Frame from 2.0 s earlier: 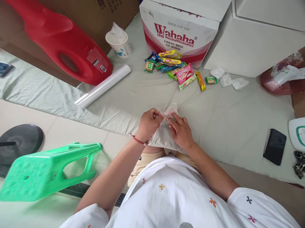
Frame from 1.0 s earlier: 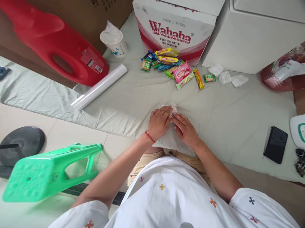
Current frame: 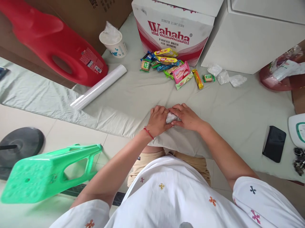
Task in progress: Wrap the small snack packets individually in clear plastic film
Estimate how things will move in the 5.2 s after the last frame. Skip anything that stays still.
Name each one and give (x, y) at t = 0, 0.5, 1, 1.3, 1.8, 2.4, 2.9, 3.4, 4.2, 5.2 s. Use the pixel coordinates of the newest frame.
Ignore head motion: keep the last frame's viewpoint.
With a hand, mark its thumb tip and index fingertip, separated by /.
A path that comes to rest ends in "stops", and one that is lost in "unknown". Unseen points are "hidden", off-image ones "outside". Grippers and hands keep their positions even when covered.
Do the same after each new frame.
film-wrapped green snack packet: (172, 117) (173, 123) (174, 123) (174, 130) (179, 133) (176, 129) (183, 128) (187, 128) (182, 127) (186, 129)
left hand: (174, 125)/(170, 113) (169, 128)/(170, 118) (170, 128)/(171, 120) (173, 136)/(176, 118) (177, 137)/(180, 122) (179, 124)/(174, 125) (183, 129)/(178, 130) (187, 135)/(181, 144) (182, 129)/(176, 135) (185, 133)/(179, 136)
right hand: (173, 122)/(169, 112) (175, 127)/(175, 119) (173, 117)/(171, 118) (175, 118)/(175, 123) (183, 123)/(179, 119) (185, 122)/(181, 122) (186, 124)/(187, 133) (191, 124)/(187, 131) (194, 125)/(190, 129) (186, 129)/(182, 131)

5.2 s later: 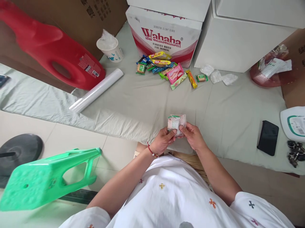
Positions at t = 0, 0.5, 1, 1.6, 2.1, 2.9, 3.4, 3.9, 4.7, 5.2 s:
film-wrapped green snack packet: (177, 124) (193, 131) (291, 67) (279, 78) stops
clear plastic film sheet: (216, 77) (216, 77) (216, 77) (216, 77) (204, 92) (178, 125) (177, 126) (181, 137) (186, 129) (185, 125)
left hand: (179, 130)/(174, 133) (184, 132)/(178, 138) (141, 125)/(139, 125) (136, 125)/(140, 127) (135, 124)/(139, 126) (173, 128)/(171, 131) (165, 124)/(163, 126) (166, 125)/(161, 127) (164, 118)/(159, 122) (166, 118)/(161, 122)
right hand: (180, 126)/(177, 128) (197, 129)/(199, 137) (286, 75)/(276, 82) (217, 95)/(217, 98) unknown

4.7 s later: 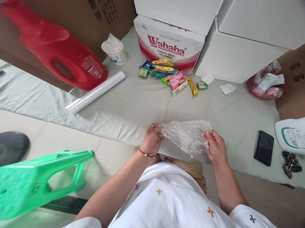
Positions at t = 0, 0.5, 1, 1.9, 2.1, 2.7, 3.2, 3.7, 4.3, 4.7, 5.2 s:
clear plastic film sheet: (186, 136) (185, 133) (187, 140) (176, 123) (172, 119) (173, 121) (174, 123) (176, 119) (176, 121) stops
left hand: (164, 124)/(159, 127) (167, 124)/(161, 128) (163, 138)/(158, 132) (167, 126)/(165, 130) (157, 123)/(154, 127) (161, 110)/(162, 104) (163, 117)/(155, 103) (159, 121)/(152, 103) (164, 107)/(164, 100) stops
right hand: (206, 131)/(206, 136) (192, 146)/(198, 136) (212, 124)/(210, 128) (201, 115)/(199, 117) (199, 108)/(198, 110) (191, 117)/(197, 110) (200, 113)/(202, 113) (198, 93)/(198, 93) (177, 142)/(174, 134) (197, 128)/(198, 131) (200, 132)/(202, 129)

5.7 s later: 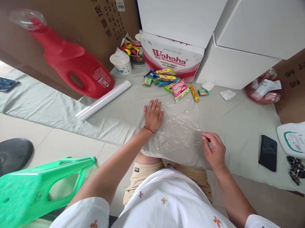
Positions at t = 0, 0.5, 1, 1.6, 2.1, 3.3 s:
clear round plastic tub: (135, 57) (135, 57) (136, 54) (139, 75) (168, 61) (234, 121)
bunch of red and yellow snack packets: (132, 49) (132, 49) (130, 46) (136, 70) (164, 63) (161, 85)
left hand: (162, 109)/(162, 103) (136, 67)/(137, 66) (139, 56)/(138, 58) (143, 80)/(144, 82) (155, 63)/(153, 66) (209, 114)/(202, 117)
right hand: (206, 137)/(202, 135) (210, 147)/(208, 143) (210, 147)/(207, 143) (210, 147)/(207, 143) (212, 146)/(208, 142) (251, 146)/(246, 126)

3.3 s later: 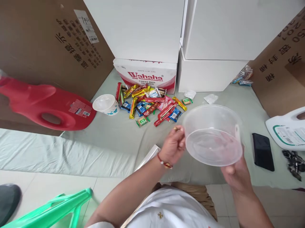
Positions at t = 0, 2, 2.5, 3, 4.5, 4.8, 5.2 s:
clear plastic film sheet: hidden (289, 140) (270, 141) (256, 140) (176, 142) (179, 146) (176, 150)
clear round plastic tub: (213, 135) (248, 91) stops
roll of plastic film: (149, 157) hidden (83, 136) hidden (66, 164) stops
right hand: (233, 161)/(228, 135) (282, 148)/(280, 149) (268, 153)/(269, 148) (253, 152)/(254, 149) (182, 153)/(177, 152) (182, 157)/(177, 153) (190, 146)/(191, 144)

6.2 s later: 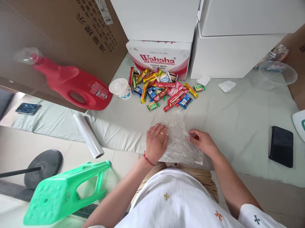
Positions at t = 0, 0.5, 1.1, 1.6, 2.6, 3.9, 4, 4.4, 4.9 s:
red snack bar: (176, 97) (176, 97) (176, 97) (176, 97) (176, 97) (167, 100) (169, 98) (170, 133) (170, 133)
left hand: (165, 135)/(168, 130) (167, 135)/(168, 125) (154, 135)/(152, 127) (175, 128)/(174, 118) (163, 128)/(164, 119) (158, 127)/(158, 118) stops
right hand: (188, 137)/(188, 135) (193, 127)/(195, 122) (198, 111)/(196, 112) (189, 121)/(192, 122) (183, 136)/(177, 130) (170, 104)/(170, 101) (170, 105)/(172, 102) (171, 137)/(172, 133) (171, 126)/(170, 120)

